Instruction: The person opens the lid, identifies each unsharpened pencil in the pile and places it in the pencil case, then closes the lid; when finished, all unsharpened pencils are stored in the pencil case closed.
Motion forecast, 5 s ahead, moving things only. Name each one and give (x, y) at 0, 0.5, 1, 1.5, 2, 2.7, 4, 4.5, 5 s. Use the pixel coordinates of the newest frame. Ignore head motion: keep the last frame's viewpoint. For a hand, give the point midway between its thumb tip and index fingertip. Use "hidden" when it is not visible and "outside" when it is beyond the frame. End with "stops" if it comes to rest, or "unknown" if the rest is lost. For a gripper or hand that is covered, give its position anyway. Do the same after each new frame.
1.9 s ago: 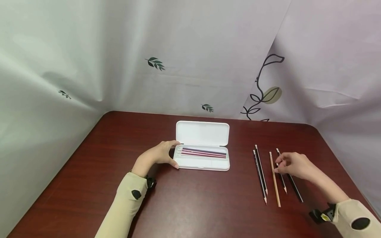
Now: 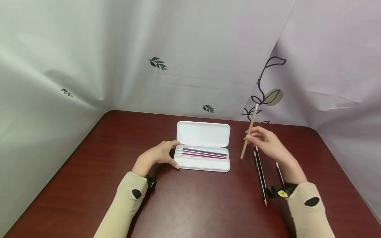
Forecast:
tan wooden unsharpened pencil: (249, 132) (225, 135) (206, 143) (203, 153) (202, 157) stops
right hand: (245, 136) (221, 140) (209, 149) (206, 156) (207, 158) (220, 163) (292, 184) (292, 180) (294, 178)

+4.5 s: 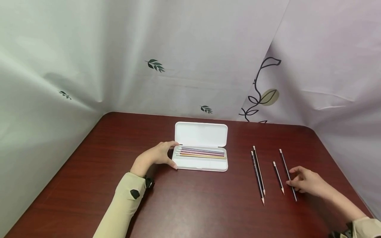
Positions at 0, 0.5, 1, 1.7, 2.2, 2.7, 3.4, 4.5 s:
dark striped unsharpened pencil: (288, 175) (291, 175) (276, 153) (234, 133) (212, 135) (202, 149) stops
left hand: (175, 157) (175, 157) (175, 157) (175, 157) (175, 157) (175, 157) (175, 156) (177, 134)
right hand: (289, 179) (291, 176) (274, 159) (232, 139) (212, 143) (205, 152) (208, 145) (220, 136)

